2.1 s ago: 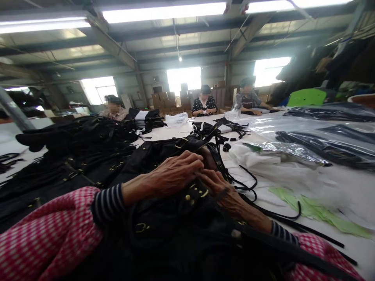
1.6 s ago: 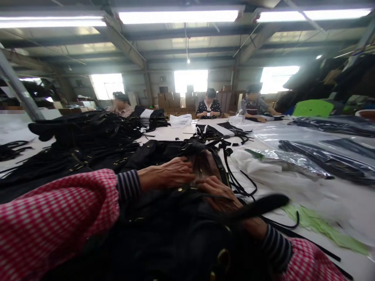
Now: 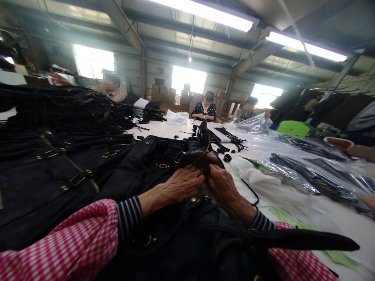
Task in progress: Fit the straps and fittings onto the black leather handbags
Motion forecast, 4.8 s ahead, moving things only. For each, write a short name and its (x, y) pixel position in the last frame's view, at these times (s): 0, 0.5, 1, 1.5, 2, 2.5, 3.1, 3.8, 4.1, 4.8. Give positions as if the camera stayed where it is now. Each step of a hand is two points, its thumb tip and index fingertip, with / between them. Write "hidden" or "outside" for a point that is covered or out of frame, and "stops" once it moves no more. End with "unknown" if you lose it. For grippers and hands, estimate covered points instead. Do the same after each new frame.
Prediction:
black leather handbag with tan lining: (190, 222) (194, 212) (192, 212) (188, 225) (190, 225) (190, 225) (189, 222) (193, 220) (194, 221) (208, 207)
left hand: (197, 188)/(198, 184) (197, 183)/(200, 185) (195, 185)/(200, 185) (196, 188)/(195, 187) (197, 187)/(195, 186) (196, 187)/(197, 184) (200, 185)/(200, 180) (205, 186)/(205, 173) (205, 188)/(206, 175) (219, 187)/(224, 185)
right hand: (210, 175)/(209, 175) (208, 175)/(206, 174) (208, 175)/(206, 173) (207, 179)/(204, 175) (209, 176)/(208, 173) (214, 179)/(212, 181) (205, 178)/(208, 177) (208, 175)/(206, 176) (214, 190)/(213, 195) (230, 194)/(226, 189)

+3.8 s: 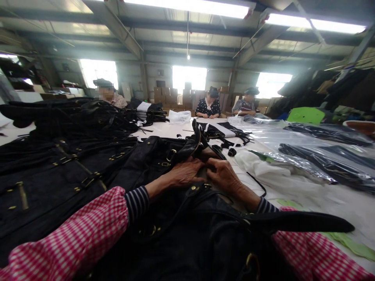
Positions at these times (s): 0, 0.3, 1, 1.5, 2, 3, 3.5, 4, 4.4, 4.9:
black leather handbag with tan lining: (196, 215) (197, 215) (209, 201) (209, 218) (212, 221) (205, 219) (206, 221) (207, 223) (213, 224) (208, 225)
light green paper slip: hidden hidden hidden hidden hidden (292, 207) (261, 192) (229, 176) (225, 181) hidden
left hand: (207, 181)/(206, 168) (206, 182)/(207, 170) (219, 180)/(224, 178) (225, 188)/(221, 188) (227, 193)/(225, 196) (223, 191)/(223, 194) unknown
right hand: (209, 170)/(207, 171) (215, 184)/(214, 189) (232, 187)/(227, 181) (232, 186)/(223, 184) (289, 197)/(284, 199) (291, 201)/(292, 208) unknown

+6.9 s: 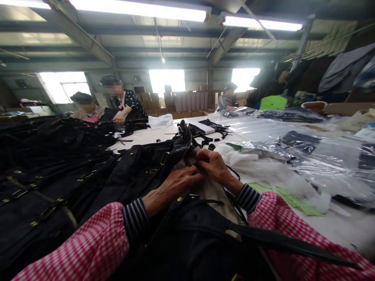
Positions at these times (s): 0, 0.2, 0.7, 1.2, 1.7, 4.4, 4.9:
black leather handbag with tan lining: (185, 222) (183, 219) (184, 210) (185, 199) (181, 196) (182, 204) (177, 206)
bunch of small black leather pulls: (208, 145) (208, 145) (208, 145) (205, 139) (198, 137) (245, 191) (239, 192)
left hand: (196, 182)/(204, 182) (193, 170)/(197, 168) (195, 165)/(197, 168) (193, 163)/(196, 165) (191, 165)/(193, 168) (191, 162)/(190, 161) (190, 163)/(188, 161)
right hand: (201, 163)/(198, 160) (200, 163)/(197, 160) (203, 167)/(198, 165) (212, 145)/(209, 144) (206, 141)/(205, 139) (274, 202)/(277, 206) (257, 191)/(259, 197)

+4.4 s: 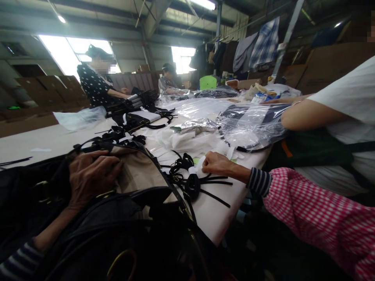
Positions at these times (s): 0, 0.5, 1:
black leather handbag with tan lining: (114, 219) (109, 224) (108, 225)
bunch of small black leather pulls: (185, 170) (180, 173) (178, 176)
right hand: (205, 170)/(208, 172) (189, 168)/(191, 172) (183, 169)/(183, 173)

